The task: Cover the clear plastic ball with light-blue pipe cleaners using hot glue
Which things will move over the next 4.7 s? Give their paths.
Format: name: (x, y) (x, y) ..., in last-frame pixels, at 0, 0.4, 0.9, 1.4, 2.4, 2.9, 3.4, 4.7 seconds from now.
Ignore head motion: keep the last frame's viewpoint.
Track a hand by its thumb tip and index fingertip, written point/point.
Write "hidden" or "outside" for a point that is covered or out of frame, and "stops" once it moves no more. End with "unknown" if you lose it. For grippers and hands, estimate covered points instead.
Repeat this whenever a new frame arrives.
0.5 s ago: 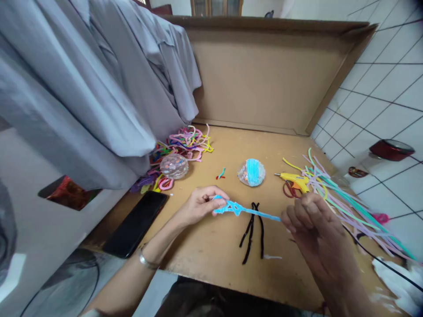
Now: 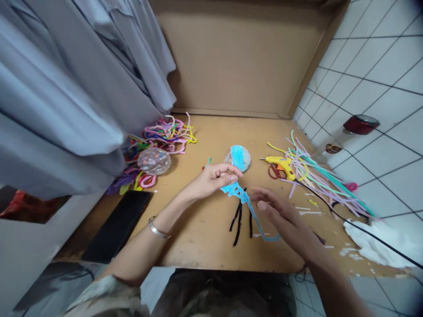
twisted light-blue pipe cleaner: (241, 194) (244, 195) (251, 205) (245, 172) (243, 174) (243, 177) (244, 177) (242, 181)
left hand: (240, 180)/(240, 180) (246, 193)/(243, 192) (251, 207)/(246, 210) (244, 173)/(243, 176) (244, 172)/(240, 179) (247, 175)/(243, 182) (245, 175)/(242, 178) (242, 183)/(236, 188)
right hand: (257, 204)/(250, 195) (251, 208)/(256, 227) (261, 201)/(258, 213) (253, 176)/(250, 185) (250, 172)/(251, 180) (250, 175)/(248, 185) (254, 170)/(248, 171) (251, 181)/(252, 189)

